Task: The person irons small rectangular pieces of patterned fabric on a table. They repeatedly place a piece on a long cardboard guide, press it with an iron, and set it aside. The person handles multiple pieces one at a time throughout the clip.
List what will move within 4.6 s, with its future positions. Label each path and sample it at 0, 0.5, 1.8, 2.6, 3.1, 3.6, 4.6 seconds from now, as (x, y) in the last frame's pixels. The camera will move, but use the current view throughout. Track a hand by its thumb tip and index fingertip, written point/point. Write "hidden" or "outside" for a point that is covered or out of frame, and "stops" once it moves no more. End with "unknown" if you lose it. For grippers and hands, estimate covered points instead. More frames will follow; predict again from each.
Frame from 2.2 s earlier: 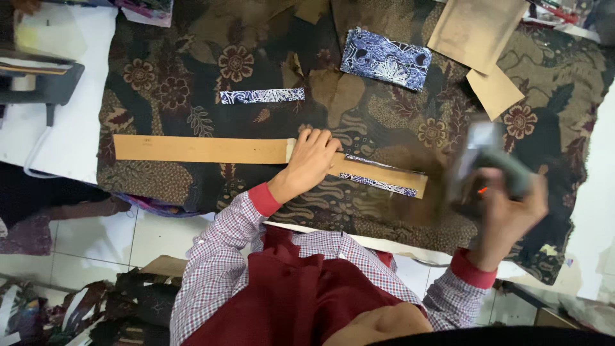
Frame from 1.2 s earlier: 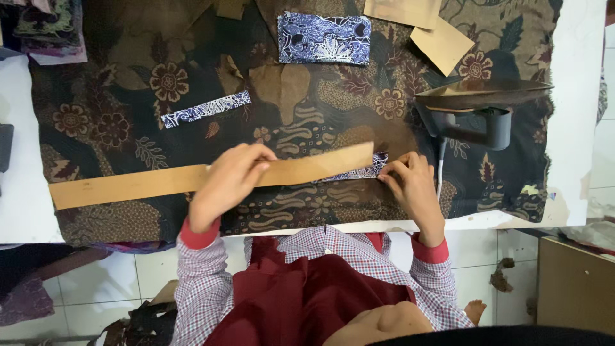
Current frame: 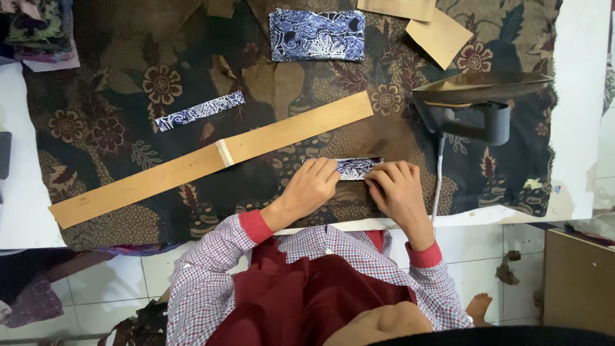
clothes iron with grey handle: (474, 106) (474, 106) (474, 106) (416, 173) (389, 172) (389, 174) (370, 174)
blue and white patterned fabric piece: (348, 169) (348, 167) (353, 169) (352, 169) (330, 171) (330, 173) (317, 173)
left hand: (331, 183)/(332, 175) (330, 177)/(332, 172) (341, 181)/(353, 168) (338, 181)/(348, 171) (311, 176)/(304, 167) (309, 177)/(304, 170) (305, 173)/(295, 169)
right hand: (367, 183)/(368, 173) (375, 174)/(375, 164) (404, 162)/(422, 162) (401, 185)/(425, 176) (374, 186)/(397, 177) (374, 188)/(396, 179) (356, 189)/(377, 177)

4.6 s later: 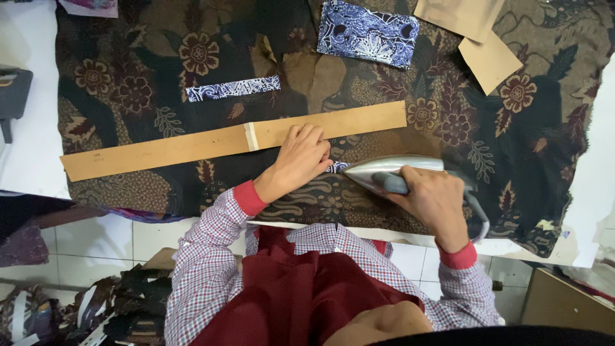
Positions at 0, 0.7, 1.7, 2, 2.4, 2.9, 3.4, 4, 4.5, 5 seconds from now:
clothes iron with grey handle: (402, 178) (390, 169) (528, 126) stops
blue and white patterned fabric piece: (342, 167) hidden (372, 167) (359, 163) (256, 92) (214, 75) (235, 83) stops
blue and white patterned fabric piece: (368, 34) (368, 34) (368, 34) (368, 34) (368, 34) (368, 34) (368, 34) (374, 13) (381, 18) (398, 11)
left hand: (331, 165)/(322, 159) (331, 165)/(335, 159) (336, 160)/(338, 156) (327, 155)/(327, 151) (207, 87)/(205, 79) (164, 76)/(162, 75) (304, 85)/(301, 71) (365, 28)/(366, 30) (374, 23)/(369, 22) (383, 29)/(382, 26)
right hand: (382, 191)/(406, 183) (364, 181)/(389, 175) (440, 175)/(450, 165) (383, 170)/(383, 156) (303, 93)/(300, 86) (252, 62)/(252, 54) (344, 145)/(347, 136) (393, 166)/(394, 157) (396, 164)/(397, 157) (404, 157)/(406, 143)

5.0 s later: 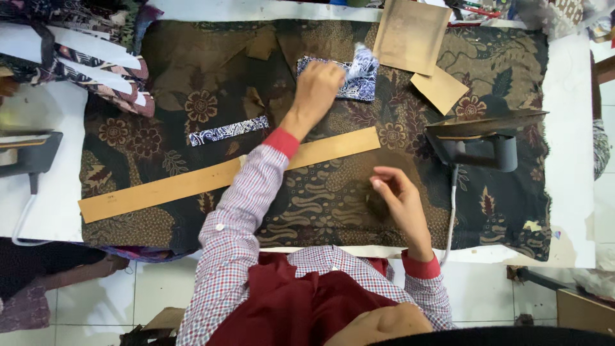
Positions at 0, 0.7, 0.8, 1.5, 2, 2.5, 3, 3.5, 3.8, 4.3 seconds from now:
long cardboard strip: (232, 172) (232, 172) (232, 172) (237, 196) (241, 198) (236, 204) stops
blue and white patterned fabric piece: (350, 69) (349, 188) (349, 189) (348, 204) (348, 204) (348, 204) (348, 205) (350, 204) (351, 202) (355, 201)
left hand: (343, 83)/(341, 81) (321, 183)/(325, 170) (306, 175)/(304, 151) (304, 203)/(308, 174) (303, 209)/(304, 181) (302, 208)/(304, 186) (326, 220)/(332, 206) (337, 212)/(334, 206) (334, 207)/(335, 202) (330, 198)/(348, 180)
right hand: (377, 182)/(377, 170) (373, 192)/(386, 168) (374, 194)/(387, 169) (388, 187)/(392, 172) (385, 195)/(399, 179) (381, 197)/(399, 181) (376, 202)/(373, 193) (375, 210)/(377, 202) (378, 208)/(378, 201) (378, 203)/(376, 177)

